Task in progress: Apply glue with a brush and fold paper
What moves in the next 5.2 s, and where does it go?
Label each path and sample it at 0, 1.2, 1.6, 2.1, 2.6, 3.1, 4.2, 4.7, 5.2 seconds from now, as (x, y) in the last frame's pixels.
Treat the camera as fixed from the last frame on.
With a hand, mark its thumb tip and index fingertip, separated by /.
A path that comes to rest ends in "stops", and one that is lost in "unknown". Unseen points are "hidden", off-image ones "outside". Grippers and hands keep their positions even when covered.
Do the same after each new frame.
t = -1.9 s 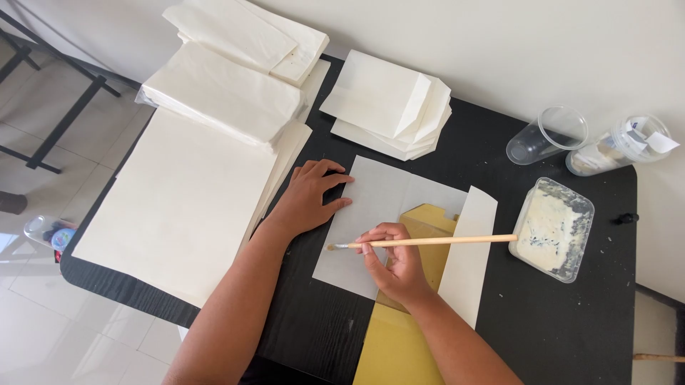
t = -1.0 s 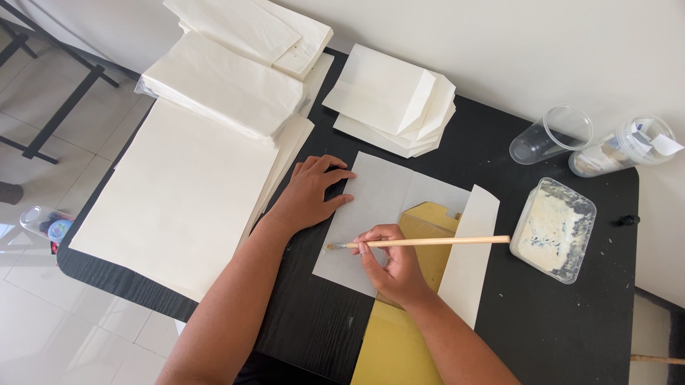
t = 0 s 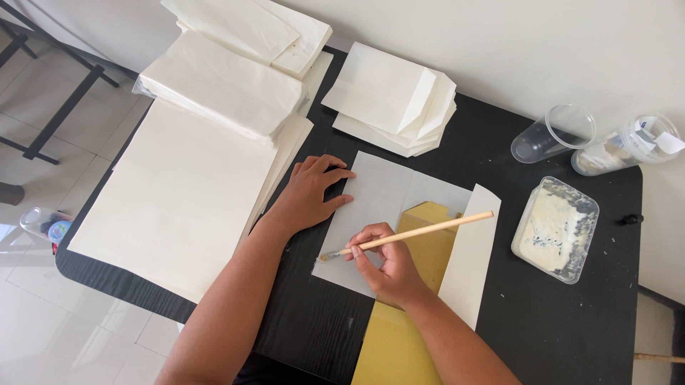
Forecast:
long wooden-handled brush: (406, 235) (412, 231) (418, 230) (413, 223) (419, 224) (419, 228) (427, 240) (404, 253) (422, 210)
left hand: (351, 198)/(353, 178) (351, 198)/(352, 178) (351, 199)/(351, 178) (352, 200)/(350, 178) (351, 197)/(350, 177) (351, 197)/(350, 179) (347, 193)/(350, 178) (344, 189)/(350, 178) (341, 185)/(350, 177)
right hand: (353, 251)/(360, 241) (359, 250)/(370, 241) (363, 246)/(374, 236) (363, 237)/(372, 230) (365, 231)/(375, 228) (364, 231)/(373, 230) (373, 235)/(378, 234) (353, 273)/(357, 274) (371, 212)/(373, 221)

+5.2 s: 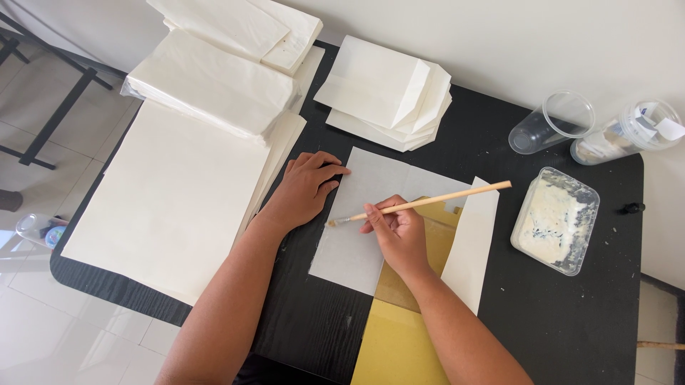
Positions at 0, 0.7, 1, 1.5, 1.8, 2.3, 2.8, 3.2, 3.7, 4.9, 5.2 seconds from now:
long wooden-handled brush: (417, 203) (423, 226) (416, 244) (398, 255) (428, 236) (631, 256) (628, 276) (620, 277) (632, 250) (616, 242) (623, 240)
left hand: (336, 181)/(345, 173) (328, 177)/(346, 173) (328, 177)/(345, 174) (330, 175)/(346, 173) (336, 174)/(345, 173) (348, 178)/(351, 170) (329, 177)/(339, 165) (330, 177)/(338, 165) (334, 178)/(338, 165) (454, 309)/(467, 280) (451, 307)/(465, 279)
right hand: (366, 207)/(369, 216) (371, 215)/(375, 214) (360, 244)/(365, 242) (346, 271)/(353, 272) (371, 239)/(381, 235) (578, 218)/(599, 225) (567, 240)/(572, 233) (565, 238)/(565, 230) (573, 225)/(570, 220) (561, 231)/(559, 227) (568, 230)/(559, 226)

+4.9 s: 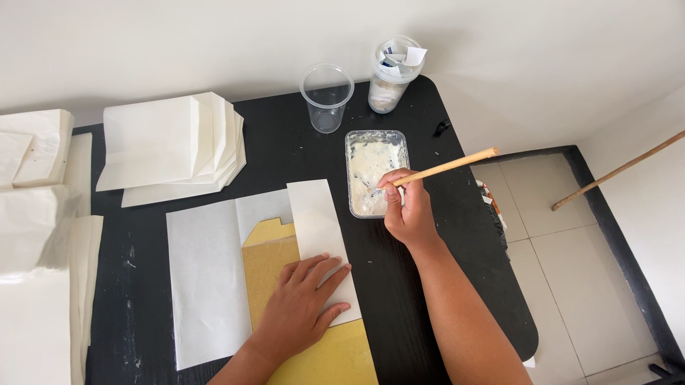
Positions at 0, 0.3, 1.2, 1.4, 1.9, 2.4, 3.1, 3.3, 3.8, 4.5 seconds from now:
long wooden-handled brush: (430, 172) (433, 169) (452, 156) (456, 160) (456, 152) (453, 165) (460, 166) (433, 171) (437, 158) (445, 168)
left hand: (348, 304)/(348, 269) (346, 303)/(347, 269) (345, 303)/(347, 269) (346, 303)/(347, 269) (346, 303)/(347, 270) (346, 304)/(347, 270) (345, 303)/(347, 269) (346, 303)/(347, 269) (344, 304)/(346, 270) (334, 283)/(313, 247)
right hand: (389, 187)/(388, 183) (392, 183)/(388, 182) (399, 172)/(406, 174) (397, 172)/(405, 172) (406, 169)/(411, 172) (397, 179)/(400, 176) (404, 176)/(402, 177) (384, 192)/(383, 188) (393, 181)/(389, 183) (386, 178)/(395, 170)

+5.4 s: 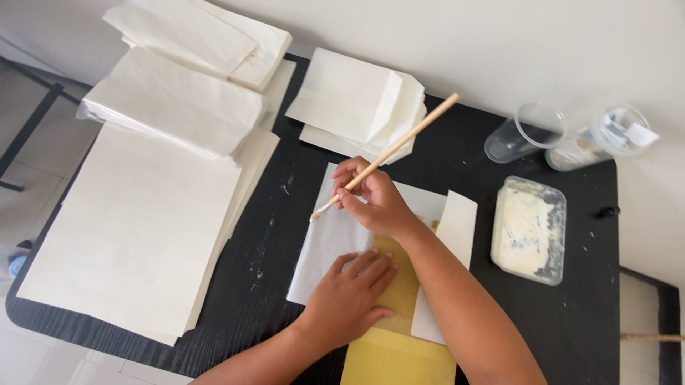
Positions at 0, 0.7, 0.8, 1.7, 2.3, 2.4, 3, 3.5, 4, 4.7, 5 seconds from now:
long wooden-handled brush: (382, 159) (388, 160) (395, 160) (386, 148) (397, 161) (394, 159) (398, 160) (401, 165) (421, 169) (401, 152) (410, 146)
left hand: (393, 315)/(394, 267) (399, 317)/(388, 253) stops
right hand: (338, 192)/(334, 182) (340, 196)/(341, 186) (346, 187)/(347, 179) (346, 176)/(354, 174) (353, 187)/(357, 181) (353, 186)/(360, 181) (352, 188)/(359, 186) (354, 185)/(360, 185) (370, 176)/(375, 177) (356, 173)/(372, 174) (363, 166)/(375, 164)

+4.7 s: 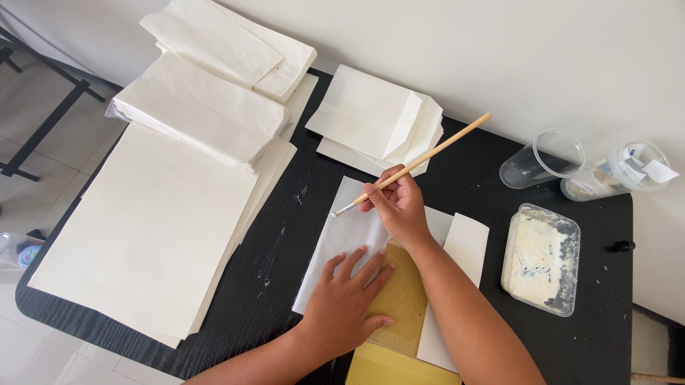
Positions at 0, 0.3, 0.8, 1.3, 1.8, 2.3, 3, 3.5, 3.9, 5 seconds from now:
long wooden-handled brush: (409, 168) (418, 163) (422, 176) (409, 171) (418, 173) (406, 178) (433, 180) (428, 172) (433, 180) (433, 194)
right hand: (365, 186)/(380, 188) (372, 179)/(384, 178) (371, 191)/(378, 191) (364, 191)/(368, 189) (368, 190)/(372, 189) (358, 200)/(360, 196) (382, 176)/(386, 171) (378, 178)/(384, 168) (378, 183)/(385, 182) (372, 190)/(377, 192)

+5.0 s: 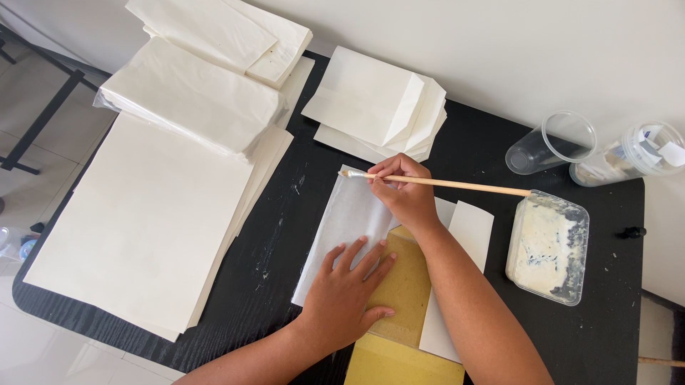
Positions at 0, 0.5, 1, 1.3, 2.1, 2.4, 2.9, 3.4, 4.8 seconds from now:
long wooden-handled brush: (436, 183) (426, 191) (435, 157) (429, 177) (431, 164) (431, 155) (431, 171) (432, 180) (413, 291)
right hand: (372, 180)/(378, 181) (371, 173)/(374, 168) (379, 158)/(386, 166) (374, 170)/(377, 170) (380, 164)/(379, 166) (382, 158)/(384, 166) (380, 168)/(381, 168) (377, 173)/(383, 175) (324, 262)/(336, 248)

